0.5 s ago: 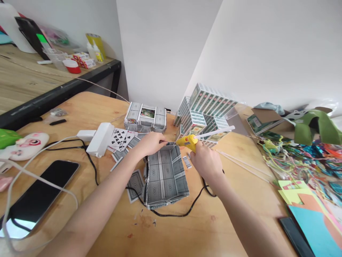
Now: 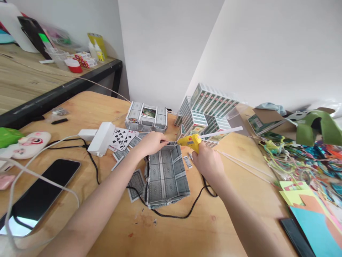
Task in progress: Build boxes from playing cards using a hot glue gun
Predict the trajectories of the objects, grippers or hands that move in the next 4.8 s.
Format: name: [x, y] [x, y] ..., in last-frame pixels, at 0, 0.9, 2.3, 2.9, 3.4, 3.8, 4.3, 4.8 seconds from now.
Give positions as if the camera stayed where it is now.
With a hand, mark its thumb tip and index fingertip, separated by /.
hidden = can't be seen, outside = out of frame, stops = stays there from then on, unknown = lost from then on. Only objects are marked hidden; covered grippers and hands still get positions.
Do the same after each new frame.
yellow hot glue gun: [192, 141] [196, 143] [225, 179] stops
left hand: [168, 143]/[168, 145] [168, 143]/[167, 146] [171, 143]/[174, 145] [171, 144]/[175, 145] [172, 145]/[178, 146] [171, 145]/[176, 147] stops
right hand: [197, 152]/[198, 152] [197, 152]/[199, 153] [180, 148]/[175, 149] [182, 149]/[175, 147] [182, 150]/[174, 147] [181, 148]/[175, 145] [179, 152]/[172, 143] [179, 152]/[172, 143]

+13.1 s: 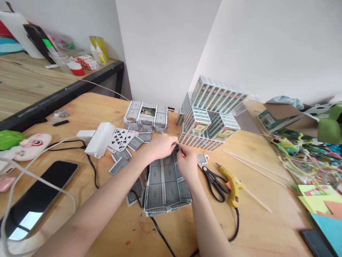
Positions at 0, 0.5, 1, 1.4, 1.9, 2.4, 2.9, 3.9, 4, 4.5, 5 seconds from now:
open gray playing-card box: [167, 183] [166, 184] [164, 184] [163, 186] [162, 188] [160, 183] [163, 163] [161, 164] [161, 164] [165, 180] [156, 183]
left hand: [174, 145]/[175, 148] [172, 144]/[174, 147] [154, 133]/[151, 141] [158, 152]/[156, 151] [159, 148]/[164, 147] [160, 136]/[163, 136] [150, 128]/[151, 130] [144, 143]/[143, 146] [137, 151]/[134, 155] [158, 144]/[158, 145] [164, 149]/[168, 152]
right hand: [179, 152]/[173, 144] [178, 152]/[174, 143] [180, 152]/[177, 150] [185, 153]/[186, 158] [180, 153]/[170, 148] [184, 151]/[183, 154] [192, 156]/[188, 156] [181, 155]/[177, 150] [183, 156]/[178, 152] [187, 151]/[187, 139] [182, 154]/[175, 152]

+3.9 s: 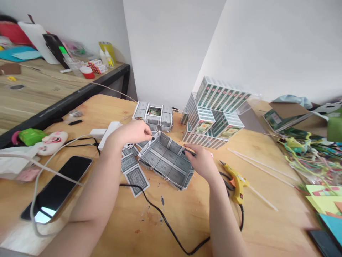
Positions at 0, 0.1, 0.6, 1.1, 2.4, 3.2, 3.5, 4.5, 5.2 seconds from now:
yellow hot glue gun: [237, 181] [237, 181] [237, 181] [237, 181] [237, 181] [248, 178] [253, 176] [185, 134] [185, 135]
open gray playing-card box: [167, 160] [167, 160] [172, 174] [163, 177] [165, 176] [175, 173] stops
left hand: [151, 140]/[150, 142] [145, 147]/[142, 151] [164, 141]/[164, 142] [170, 145]/[174, 149] [175, 144]/[178, 143] [170, 145]/[173, 144] [170, 151]/[171, 149] [168, 158]/[166, 155] [169, 158]/[166, 156]
right hand: [187, 152]/[182, 147] [188, 152]/[183, 149] [192, 148]/[192, 137] [187, 151]/[180, 149] [236, 163]/[231, 164] unknown

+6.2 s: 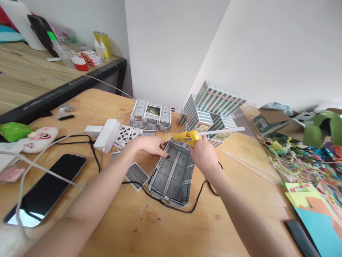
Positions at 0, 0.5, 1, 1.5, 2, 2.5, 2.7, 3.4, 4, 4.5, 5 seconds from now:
yellow hot glue gun: [189, 137] [230, 153] [231, 180] [232, 176] stops
open gray playing-card box: [173, 174] [174, 173] [170, 175] [167, 175] stops
left hand: [166, 157]/[164, 155] [165, 155]/[162, 156] [169, 147]/[168, 150] [174, 142]/[175, 143] [174, 142]/[177, 144] [174, 141]/[179, 144] [174, 142]/[178, 146] stops
right hand: [193, 145]/[194, 139] [221, 159]/[222, 159] [228, 169]/[232, 178] [182, 142]/[176, 142] [182, 142]/[176, 142] [181, 142]/[175, 143] stops

